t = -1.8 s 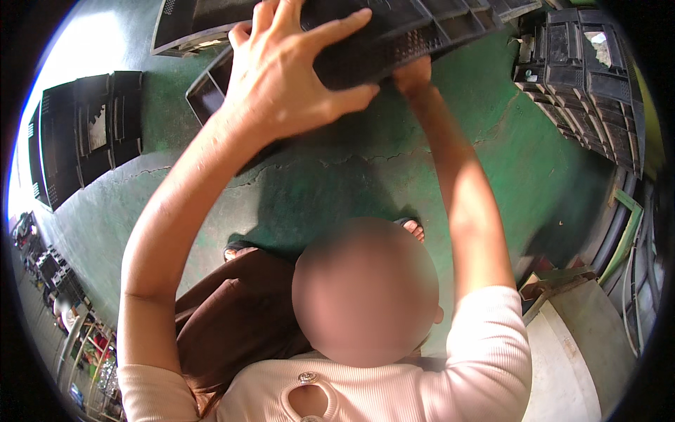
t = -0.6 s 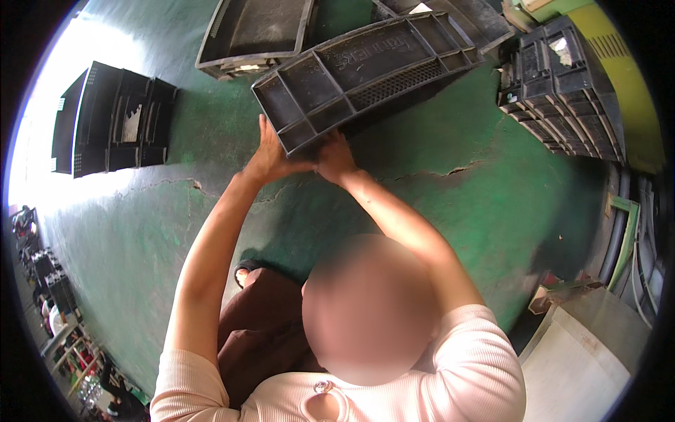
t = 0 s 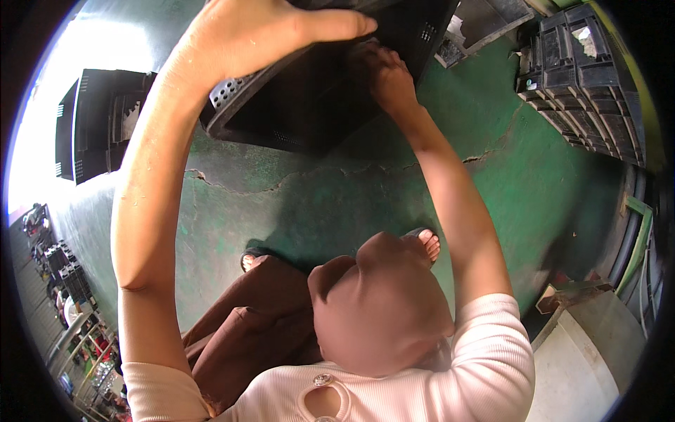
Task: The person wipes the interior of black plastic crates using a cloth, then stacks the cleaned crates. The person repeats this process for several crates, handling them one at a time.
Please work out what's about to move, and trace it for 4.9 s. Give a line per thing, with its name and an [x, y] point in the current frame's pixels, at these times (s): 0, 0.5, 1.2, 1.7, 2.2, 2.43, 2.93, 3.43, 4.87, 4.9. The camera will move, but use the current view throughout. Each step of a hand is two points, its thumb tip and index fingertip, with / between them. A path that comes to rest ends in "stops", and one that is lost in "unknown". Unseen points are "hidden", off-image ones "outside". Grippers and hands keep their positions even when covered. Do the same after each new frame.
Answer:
black plastic crate: [327, 74] [343, 45] [345, 50] [314, 64] [310, 60] [321, 60] [294, 31] [346, 137] [355, 149] [357, 148]
gray cleaning cloth: [364, 55] [349, 91] [330, 139] [355, 38] [391, 48] [394, 53] [426, 124] [466, 102] [259, 83] [259, 87]
left hand: [362, 37]/outside [384, 46]/outside [386, 45]/outside outside [379, 21]/outside [376, 19]/outside [300, 10]/outside [257, 143]/[262, 134] [275, 147]/[287, 135] [277, 146]/[289, 134]
right hand: [376, 74]/[366, 57] [370, 116]/[367, 105] [329, 149]/[324, 132] [377, 57]/[373, 47] [401, 74]/[394, 54] [393, 82]/[394, 70] [432, 123]/[435, 115] [463, 83]/[470, 79] [261, 86]/[262, 85] [261, 81]/[263, 80]

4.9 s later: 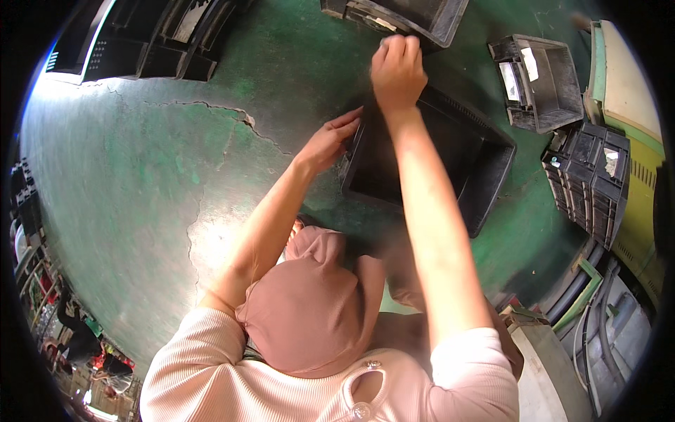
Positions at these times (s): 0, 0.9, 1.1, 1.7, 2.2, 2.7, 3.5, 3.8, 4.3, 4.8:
black plastic crate: [435, 156] [430, 148] [422, 152] [418, 150] [417, 148] [421, 150] [428, 168] [435, 167] [428, 162] [427, 162]
gray cleaning cloth: [376, 58] [352, 174] [458, 198] [485, 197] [502, 127] [462, 143] [455, 198] [469, 196] [446, 181] [438, 185]
left hand: [356, 121]/[363, 111] [372, 96]/[357, 80] [366, 96]/[353, 85] [363, 111]/[346, 79] [351, 119]/[345, 85] [361, 114]/[353, 82] [383, 125]/[386, 93] [383, 127]/[383, 95] [371, 131]/[360, 97] [368, 131]/[356, 97]
right hand: [380, 54]/[385, 55] [359, 186]/[363, 182] [452, 210]/[456, 208] [477, 207]/[482, 207] [501, 125]/[507, 128] [476, 150]/[478, 147] [468, 194]/[466, 189] [493, 212]/[492, 205] [453, 172]/[462, 163] [445, 178]/[447, 176]

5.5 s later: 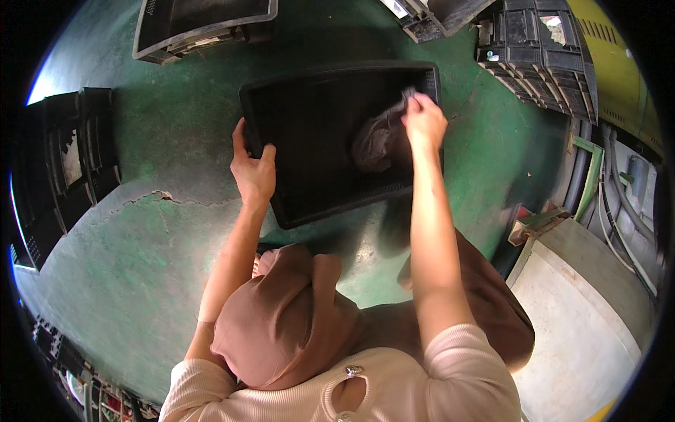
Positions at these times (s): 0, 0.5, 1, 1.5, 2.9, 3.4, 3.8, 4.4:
black plastic crate: [341, 140] [339, 140] [339, 141] [349, 144] [347, 134] [349, 126] [337, 125] [340, 123]
gray cleaning cloth: [378, 139] [369, 141] [371, 152] [377, 159] [351, 147] [318, 138] [333, 144] [349, 145]
left hand: [266, 146]/[241, 119] [266, 147]/[240, 120] [266, 149]/[241, 121] [271, 146]/[248, 118] [271, 145]/[246, 122] [261, 127]/[246, 122] [262, 123]/[244, 123] [267, 123]/[252, 121]
right hand: [405, 104]/[412, 101] [384, 103]/[393, 78] [397, 135]/[402, 131] [393, 163]/[396, 171] [301, 108]/[305, 90] [280, 131]/[272, 111] [307, 187]/[301, 187] [318, 176]/[297, 185]

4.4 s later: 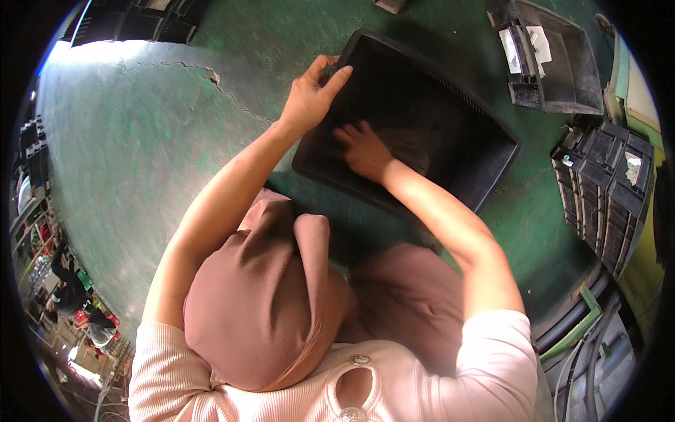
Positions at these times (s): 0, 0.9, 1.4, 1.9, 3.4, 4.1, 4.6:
black plastic crate: [406, 127] [408, 143] [407, 132] [408, 148] stops
gray cleaning cloth: [401, 150] [395, 171] [436, 128] [429, 139] [412, 103] [424, 84] [282, 61]
printed paper sheet: hidden hidden hidden [644, 242] [506, 220] [564, 264] [483, 221]
left hand: [348, 73]/[335, 66] [357, 74]/[345, 63] [354, 73]/[345, 55] [445, 129]/[452, 133] [432, 67]/[423, 76] [449, 45]/[444, 52] [266, 5]/[299, 7]
right hand: [355, 158]/[332, 153] [378, 173]/[370, 149] [433, 153]/[432, 137] [607, 177]/[634, 165] [472, 222]/[496, 200] [551, 270]/[551, 263] [494, 211]/[471, 198]

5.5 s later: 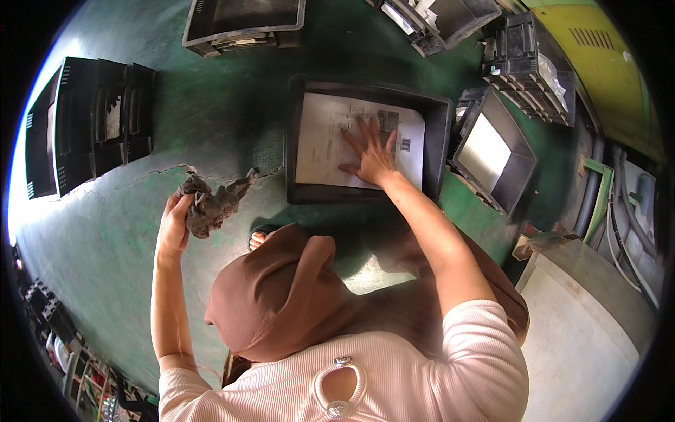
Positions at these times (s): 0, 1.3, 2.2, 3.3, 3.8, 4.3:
black plastic crate: [367, 142] [78, 84] hidden [51, 143] stops
gray cleaning cloth: [213, 204] [188, 222] [187, 219] [185, 132] [191, 141] [198, 144]
printed paper sheet: [361, 142] [79, 69] hidden hidden hidden hidden
left hand: [190, 192]/[203, 186] [180, 218]/[184, 199] [169, 202]/[181, 192] [166, 111]/[163, 121] [168, 112]/[165, 121] [161, 107]/[166, 109]

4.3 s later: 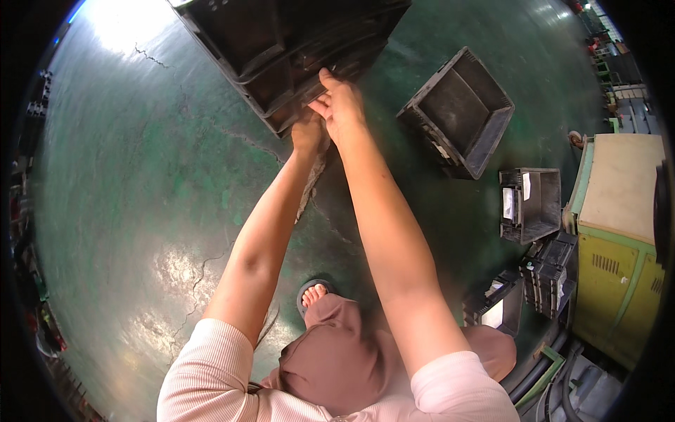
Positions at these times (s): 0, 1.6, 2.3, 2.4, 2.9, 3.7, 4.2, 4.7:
gray cleaning cloth: [314, 169] [321, 189] [444, 289] [449, 297] [446, 302] [452, 180] [440, 194] [465, 189]
dusty dark gray plastic crate: [496, 306] [504, 328] [480, 286] [480, 286] [480, 286] [489, 284] [428, 248] [483, 253]
plain white paper sheet: [493, 314] [504, 333] [464, 278] [468, 281] [547, 239] [544, 245] stops
left hand: [318, 109]/[312, 111] [344, 162]/[345, 169] [462, 268]/[450, 267] [465, 278]/[453, 276] [458, 289]/[447, 286] [450, 199]/[431, 195] [537, 103]/[492, 66] [534, 111]/[486, 98]
right hand: [323, 68]/[321, 73] [481, 302]/[509, 301] [473, 280]/[482, 272] [475, 283]/[481, 275] [566, 247]/[563, 242] [517, 314]/[508, 316] [469, 281]/[454, 277] [523, 291]/[506, 281]

